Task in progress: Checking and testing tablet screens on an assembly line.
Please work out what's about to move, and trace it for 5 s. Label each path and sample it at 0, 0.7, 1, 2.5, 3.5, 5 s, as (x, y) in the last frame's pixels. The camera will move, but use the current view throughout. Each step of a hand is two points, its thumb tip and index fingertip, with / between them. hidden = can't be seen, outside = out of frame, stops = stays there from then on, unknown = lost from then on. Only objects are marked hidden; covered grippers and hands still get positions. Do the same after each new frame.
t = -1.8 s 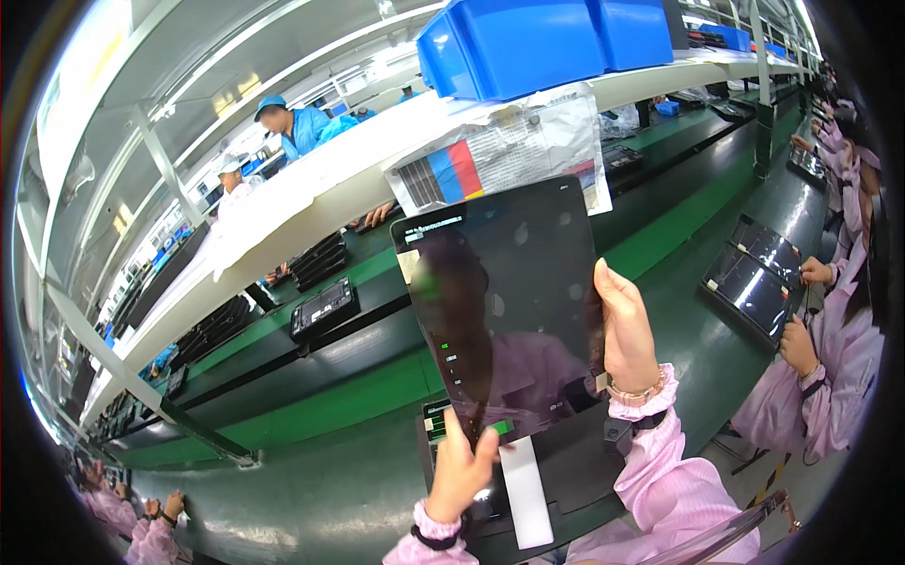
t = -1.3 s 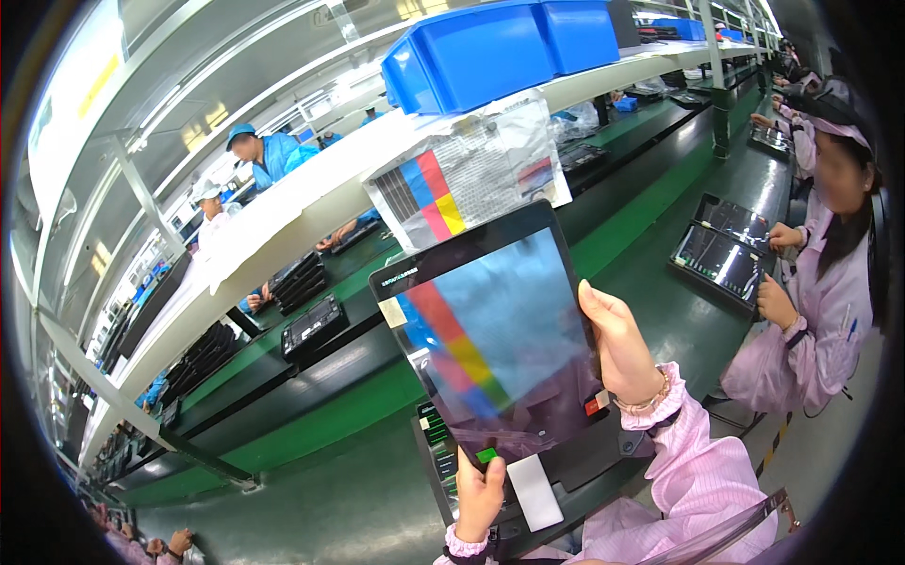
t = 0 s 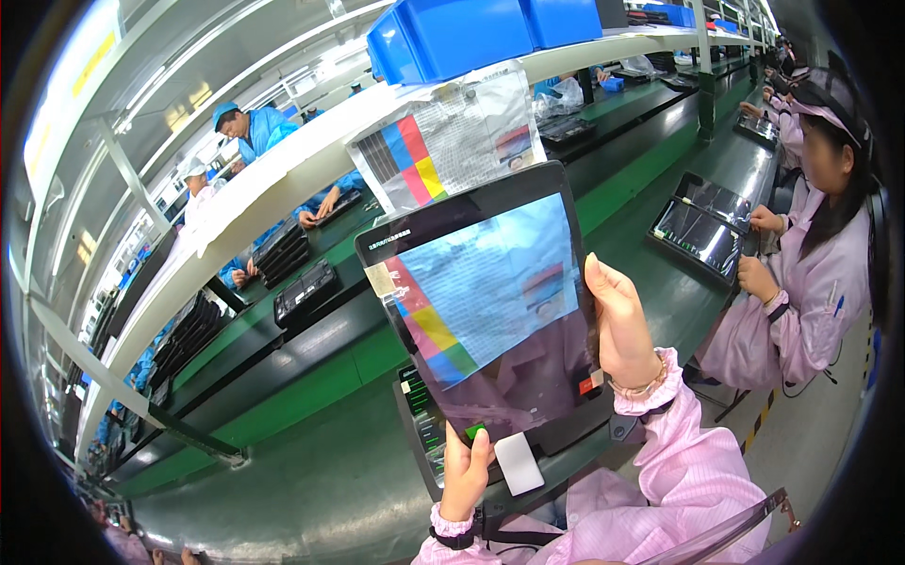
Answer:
black tablet: (484, 304) (478, 305) (484, 304) (568, 360) (520, 353) (520, 353)
white foam strip: (515, 452) (515, 452) (515, 452) (515, 452) (511, 379) (569, 317)
left hand: (480, 434)/(466, 410) (479, 434)/(471, 414) (484, 436)/(473, 413) (493, 483)/(466, 456) (554, 490)/(561, 477) (563, 460)/(543, 436)
right hand: (596, 260)/(558, 271) (595, 260)/(557, 271) (599, 260)/(560, 268) (596, 311)/(583, 307) (527, 415)/(524, 361) (592, 363)/(588, 327)

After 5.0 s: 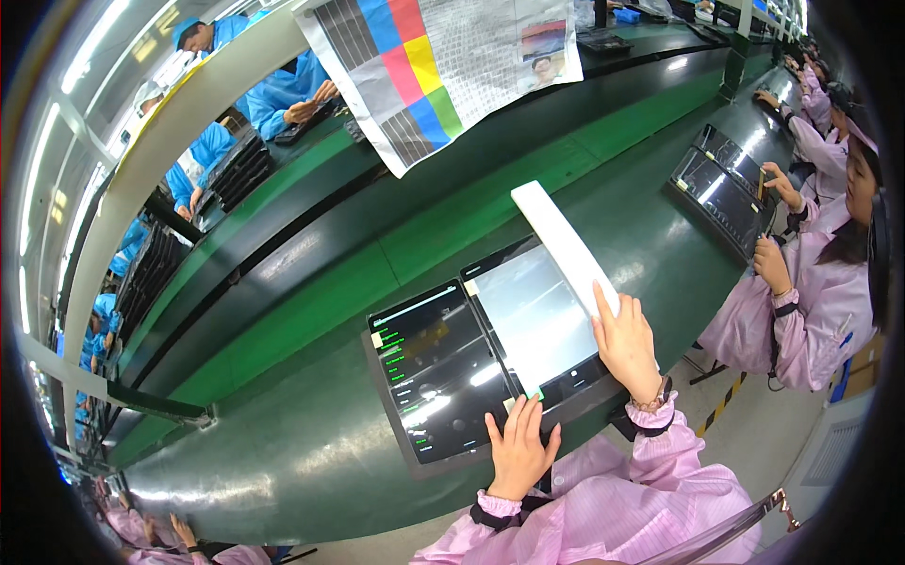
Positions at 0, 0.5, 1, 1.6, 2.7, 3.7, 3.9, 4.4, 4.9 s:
black tablet: (534, 322) (534, 322) (534, 322) (534, 322) (412, 220) (322, 234) stops
black tablet: (440, 373) (440, 373) (440, 373) (440, 373) (331, 266) (300, 271) (274, 276) stops
dark gray foam tray: (491, 353) (491, 353) (491, 353) (491, 353) (378, 247) (340, 254) (304, 259) stops
white foam strip: (581, 268) (577, 266) (577, 265) (573, 264) (606, 300) (523, 393) (500, 407) (496, 419) (496, 419)
left hand: (556, 432)/(537, 406) (558, 426)/(527, 402) (570, 429)/(533, 398) (574, 424)/(540, 395) (426, 283)/(375, 266) (312, 304)/(278, 307) (322, 298)/(277, 288) (417, 253)/(393, 234) (448, 247)/(435, 232)
right hand: (600, 326)/(603, 284) (600, 324)/(602, 284) (600, 324)/(604, 283) (605, 322)/(606, 281) (613, 353)/(622, 314) (573, 403)/(552, 367) (547, 406)/(517, 376) (438, 277)/(436, 243) (454, 240)/(436, 236)

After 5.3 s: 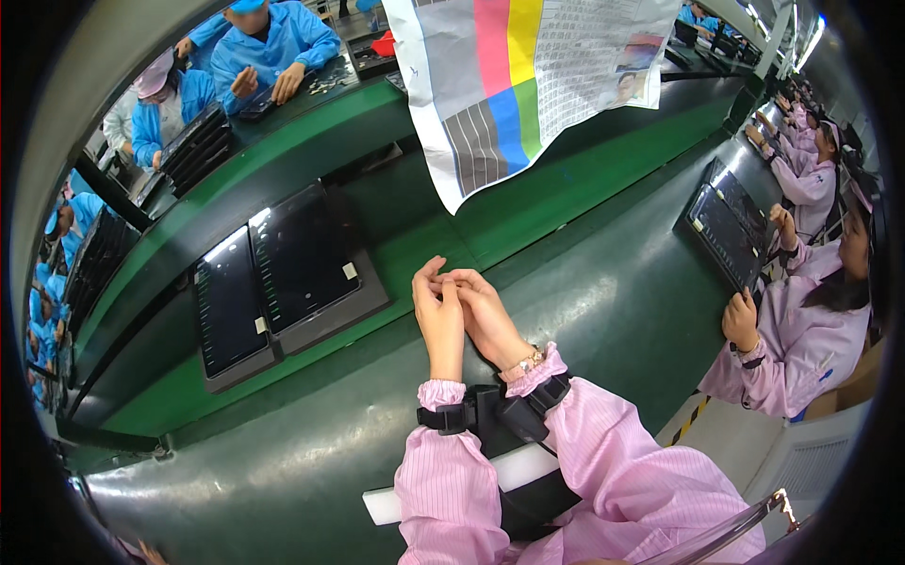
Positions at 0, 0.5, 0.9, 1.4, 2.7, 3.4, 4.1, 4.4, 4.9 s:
white foam strip: (502, 472) (502, 472) (502, 472) (502, 472) (561, 447) (437, 461) (471, 535) stops
black tablet: (724, 237) (724, 237) (724, 237) (724, 237) (580, 302) (471, 405) (456, 426) stops
black tablet: (742, 202) (742, 202) (742, 202) (742, 202) (649, 254) (578, 348) (573, 370) stops
dark gray foam tray: (731, 220) (731, 220) (731, 220) (731, 220) (620, 275) (532, 380) (520, 400) stops
left hand: (444, 278)/(441, 261) (458, 277)/(467, 271) (457, 279)/(466, 271) (462, 273)/(471, 271) (481, 468)/(491, 418) (390, 418)/(371, 381) (399, 438)/(380, 408) (410, 451)/(367, 411) (419, 476)/(369, 433)
right hand: (456, 285)/(446, 280) (459, 288)/(455, 290) (454, 288)/(447, 292) (456, 291)/(443, 287) (692, 226)/(687, 231) (640, 320)/(630, 305) (638, 334)/(626, 319) (637, 337)/(630, 319) (559, 385)/(560, 335)

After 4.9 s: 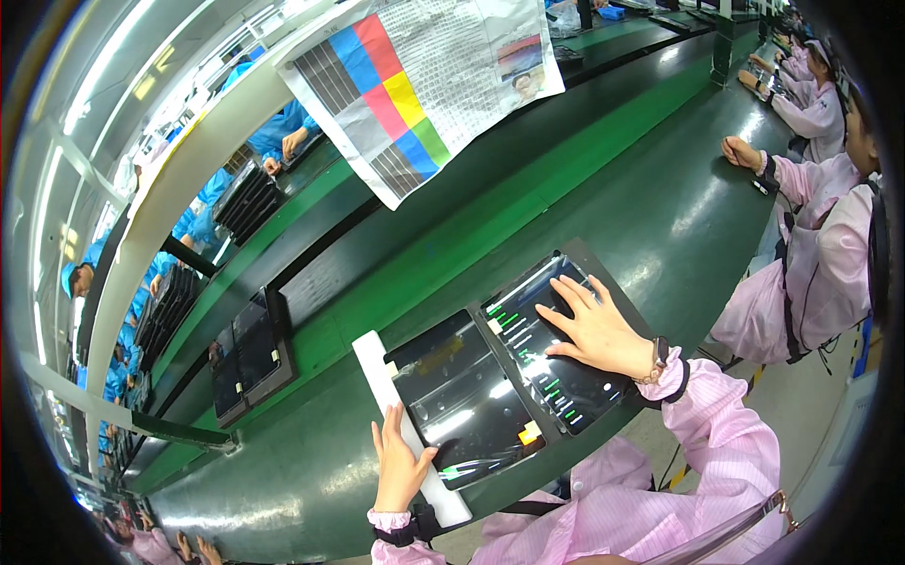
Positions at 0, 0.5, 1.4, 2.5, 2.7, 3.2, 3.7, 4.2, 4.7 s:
black tablet: (461, 400) (461, 398) (453, 402) (500, 328) (494, 291) (448, 194) (439, 181) (435, 185) (459, 202)
left hand: (440, 451)/(394, 412) (432, 467)/(404, 438) (407, 444)/(412, 420) (425, 398)/(437, 360) (416, 371)/(426, 331) (397, 307)/(445, 279) (438, 317)/(419, 274) (447, 323)/(413, 274) (468, 337)/(441, 280)
right hand: (551, 356)/(545, 310) (548, 439)/(544, 442) (536, 413)/(529, 440) (566, 300)/(537, 307) (598, 243)/(532, 265) (559, 126)/(506, 149) (520, 112)/(478, 136) (513, 114)/(475, 138) (545, 124)/(504, 149)

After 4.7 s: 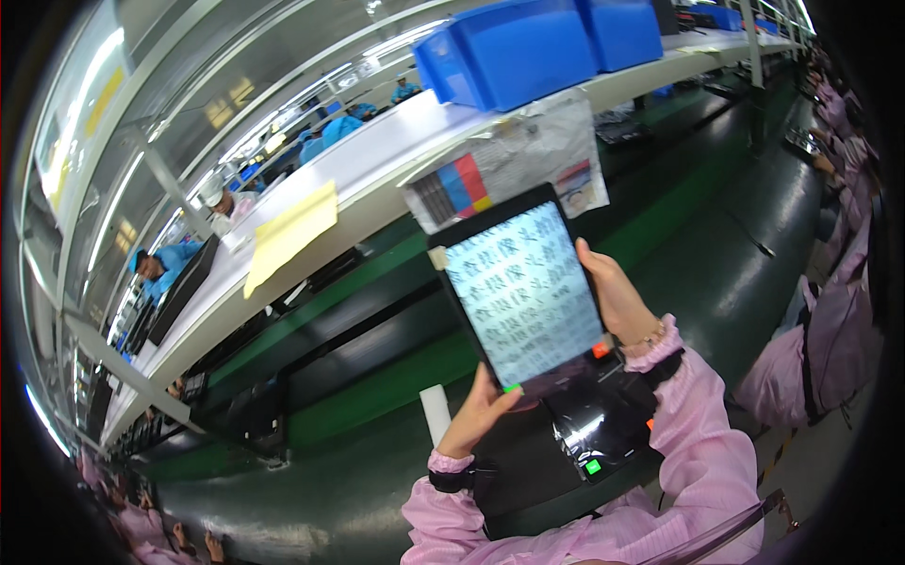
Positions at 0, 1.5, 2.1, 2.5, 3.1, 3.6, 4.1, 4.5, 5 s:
black tablet: (520, 294) (535, 337) (529, 356) (525, 353) (522, 347) (522, 357) (493, 434) (488, 433) (497, 429)
left hand: (517, 391)/(502, 349) (517, 464)/(511, 432) (525, 484)/(507, 454) (523, 485)/(499, 451) (517, 482)/(497, 451) (514, 475)/(490, 434) (442, 434)/(456, 440) (440, 427)/(458, 436) (438, 453)/(419, 430)
right hand: (585, 241)/(555, 257) (655, 314)/(620, 339) (660, 329)/(609, 339) (652, 325)/(601, 336) (649, 324)/(599, 331) (632, 331)/(585, 337) (533, 350)/(522, 334) (612, 352)/(597, 336) (668, 408)/(677, 380)

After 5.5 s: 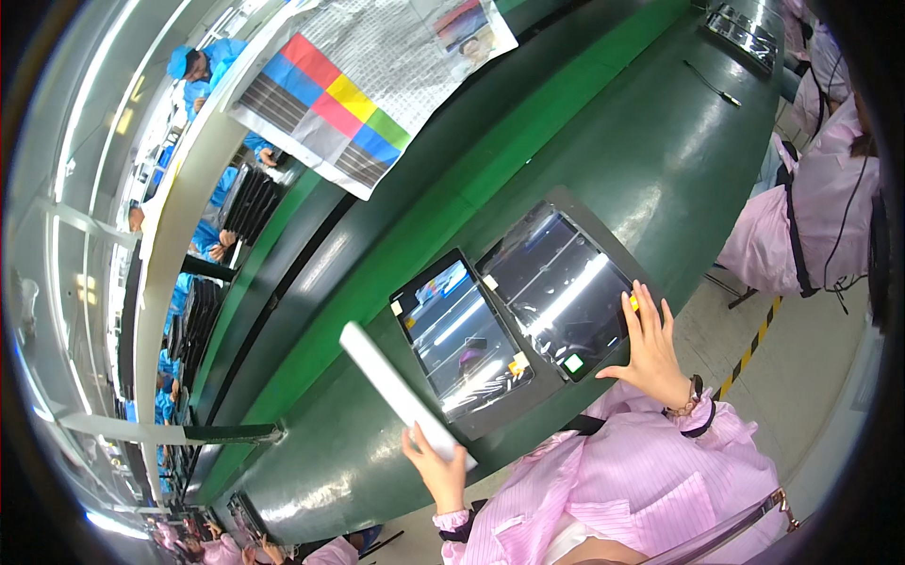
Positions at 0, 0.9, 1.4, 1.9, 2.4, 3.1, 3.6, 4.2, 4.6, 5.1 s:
white foam strip: (402, 398) (480, 297) (472, 300) stops
black tablet: (561, 290) (561, 290) (561, 260) (567, 258) (610, 266) (603, 279) (553, 266) (517, 297) (499, 300) (437, 208)
left hand: (462, 450)/(416, 426) (547, 371)/(530, 337) (453, 397)/(429, 385) (466, 403)/(441, 390) (442, 389)/(439, 379) (426, 384)/(409, 374) (500, 363)/(527, 330) (468, 383)/(496, 346) (457, 375)/(475, 342) (410, 318)/(426, 278)
right hand: (601, 383)/(629, 300) (597, 359)/(620, 299) (620, 204)/(620, 216) (620, 207)/(637, 223) (666, 220)/(673, 246) (675, 255)/(662, 256) (648, 274)/(624, 263) (613, 224)/(606, 161) (575, 229)/(540, 234) (537, 138)/(484, 177)

